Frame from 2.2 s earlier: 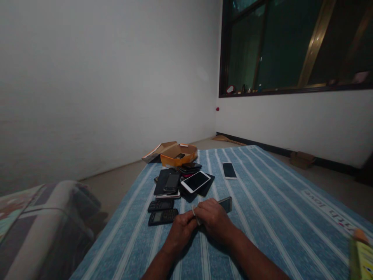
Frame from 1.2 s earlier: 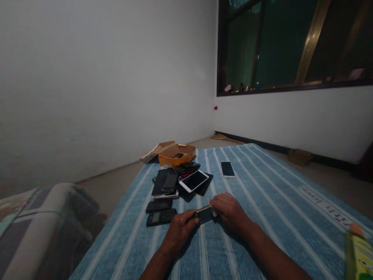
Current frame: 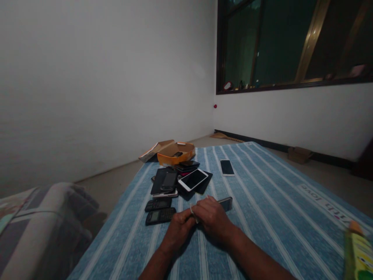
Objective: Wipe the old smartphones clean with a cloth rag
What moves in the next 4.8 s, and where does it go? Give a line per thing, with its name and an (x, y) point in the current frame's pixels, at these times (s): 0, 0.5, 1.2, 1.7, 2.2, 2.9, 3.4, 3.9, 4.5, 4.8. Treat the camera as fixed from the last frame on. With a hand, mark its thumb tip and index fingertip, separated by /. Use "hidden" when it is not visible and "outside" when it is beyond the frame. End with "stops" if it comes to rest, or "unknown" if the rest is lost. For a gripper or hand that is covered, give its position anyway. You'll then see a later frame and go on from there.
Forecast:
gold smartphone with black screen: (223, 205) (210, 210) (211, 209) (223, 206) (209, 212) (211, 210) (202, 213) (205, 214) (227, 202) (208, 210)
small white cloth rag: (194, 214) (216, 209) (225, 202) (192, 215) (214, 209) (226, 202) (206, 213) (200, 208) (199, 209) (215, 208)
left hand: (198, 216)/(198, 224) (199, 217)/(200, 220) (198, 216)/(199, 222) (198, 216)/(196, 225) (199, 217)/(201, 221) (200, 215)/(203, 214) (199, 209)/(204, 211) (200, 208)/(202, 210) (200, 207)/(201, 215) (199, 208)/(202, 211)
right hand: (194, 212)/(194, 216) (216, 204)/(213, 205) (224, 197)/(221, 198) (192, 214)/(193, 217) (214, 206)/(211, 207) (225, 196)/(221, 196) (207, 208)/(204, 206) (207, 211)/(199, 206) (201, 209)/(201, 214) (216, 204)/(213, 206)

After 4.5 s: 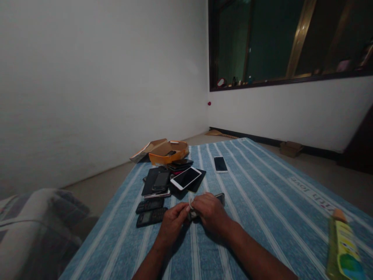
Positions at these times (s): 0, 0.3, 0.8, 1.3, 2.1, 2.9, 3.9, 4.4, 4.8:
gold smartphone with black screen: (219, 200) (201, 209) (197, 212) (202, 209) (206, 206) (205, 204) (195, 216) (194, 215) (193, 214)
small white cloth rag: (192, 208) (207, 206) (202, 209) (208, 206) (224, 198) (224, 194) (201, 204) stops
left hand: (192, 207)/(193, 214) (191, 208)/(195, 210) (192, 208)/(195, 211) (191, 209)/(195, 211) (191, 209)/(195, 210) (192, 207)/(195, 208) (195, 207)/(200, 204) (192, 205)/(196, 203) (191, 204)/(196, 202)
right hand: (194, 208)/(193, 214) (208, 202)/(205, 204) (203, 205)/(202, 210) (209, 202)/(206, 203) (222, 193)/(219, 192) (218, 187)/(218, 185) (202, 199)/(197, 201) stops

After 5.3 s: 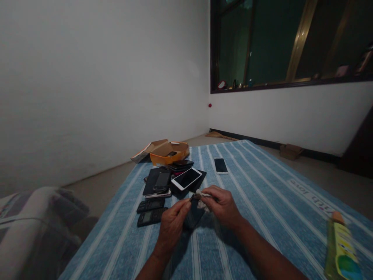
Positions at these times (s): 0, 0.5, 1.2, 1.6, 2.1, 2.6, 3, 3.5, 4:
gold smartphone with black screen: (194, 213) (189, 212) (189, 212) (189, 213) (187, 213) (187, 210) (190, 208) (191, 210) (192, 216)
small white cloth rag: (203, 203) (207, 198) (199, 207) (200, 205) (197, 211) (197, 217) (202, 213) (201, 210) (200, 211)
left hand: (192, 203)/(194, 201) (184, 198)/(186, 197) (183, 197)/(186, 195) (185, 198)/(188, 197) (183, 197)/(184, 198) (180, 196)/(181, 195) (178, 194)/(181, 194) (182, 194)/(186, 194) (183, 195)/(186, 195)
right hand: (202, 197)/(199, 198) (205, 193)/(203, 191) (198, 199)/(195, 200) (199, 199)/(195, 200) (194, 205)/(193, 209) (194, 213)/(192, 215) (202, 208)/(199, 212) (199, 205)/(197, 204) (197, 205)/(195, 205)

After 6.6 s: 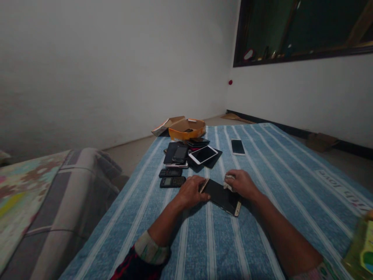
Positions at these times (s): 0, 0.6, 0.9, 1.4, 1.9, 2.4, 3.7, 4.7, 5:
gold smartphone with black screen: (221, 197) (234, 193) (218, 181) (243, 175) (239, 174) (232, 176) (223, 177) (223, 176) (240, 173)
small white cloth rag: (228, 184) (210, 187) (220, 181) (225, 177) (220, 183) (238, 174) (227, 176) (228, 174) (221, 177)
left hand: (208, 197)/(209, 189) (212, 202)/(214, 177) (222, 188)/(218, 172) (225, 183)/(222, 168) (224, 185)/(226, 173) (223, 187)/(224, 172) (224, 184)/(224, 176) (222, 184)/(223, 177) (222, 184)/(223, 174)
right hand: (226, 180)/(224, 180) (213, 189)/(207, 187) (225, 180)/(220, 173) (227, 176)/(222, 172) (221, 179)/(213, 176) (240, 174)/(235, 170) (230, 179)/(223, 174) (230, 177)/(226, 170) (226, 182)/(218, 172)

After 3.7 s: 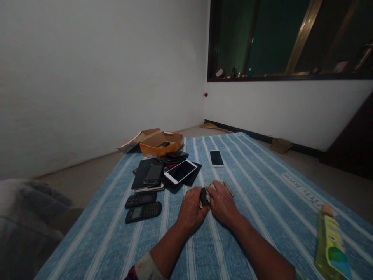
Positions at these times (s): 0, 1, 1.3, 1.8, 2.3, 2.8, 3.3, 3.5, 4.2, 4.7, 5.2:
gold smartphone with black screen: (206, 196) (205, 196) (222, 189) (212, 194) (219, 190) (217, 191) (219, 190) (213, 189) (217, 192) (211, 194) (210, 194)
small white cloth rag: (209, 194) (210, 192) (204, 197) (220, 193) (209, 198) (202, 198) (203, 201) (205, 200) (201, 199) (213, 197) (217, 193)
left hand: (207, 205)/(207, 195) (205, 205)/(206, 196) (205, 204)/(205, 192) (204, 206)/(204, 191) (201, 207)/(203, 191) (203, 209)/(203, 189) (204, 205)/(206, 195) (205, 206)/(206, 196) (199, 208)/(203, 191) (200, 211)/(204, 193) (203, 211)/(204, 194)
right hand: (213, 197)/(206, 193) (213, 195)/(208, 187) (209, 202)/(200, 191) (226, 199)/(217, 188) (215, 207)/(204, 194) (207, 206)/(198, 206) (207, 206)/(199, 202) (209, 204)/(203, 199) (203, 208)/(197, 202) (217, 202)/(212, 204) (219, 200)/(214, 199)

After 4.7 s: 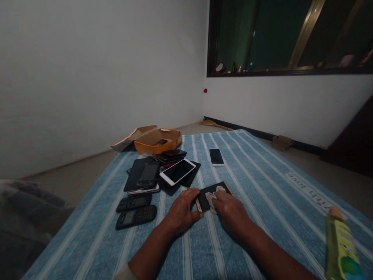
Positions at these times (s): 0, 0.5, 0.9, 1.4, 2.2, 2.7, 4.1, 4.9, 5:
gold smartphone with black screen: (211, 196) (210, 196) (209, 195) (211, 203) (235, 189) (217, 198) (216, 199) (214, 200) (218, 199)
small white cloth rag: (213, 199) (217, 195) (215, 192) (214, 191) (211, 197) (226, 187) (227, 189) (222, 193) (226, 191)
left hand: (199, 214)/(203, 195) (202, 214)/(203, 196) (207, 209)/(204, 193) (204, 207)/(212, 187) (208, 203)/(212, 205) (203, 200)/(205, 200) (205, 200)/(207, 207) (210, 202)/(212, 203) (210, 202)/(212, 200)
right hand: (217, 204)/(211, 206) (219, 202)/(213, 201) (220, 198)/(211, 194) (219, 198)/(211, 191) (217, 204)/(209, 201) (232, 192)/(223, 188) (235, 194)/(224, 187) (225, 196)/(218, 193) (230, 192)/(223, 189)

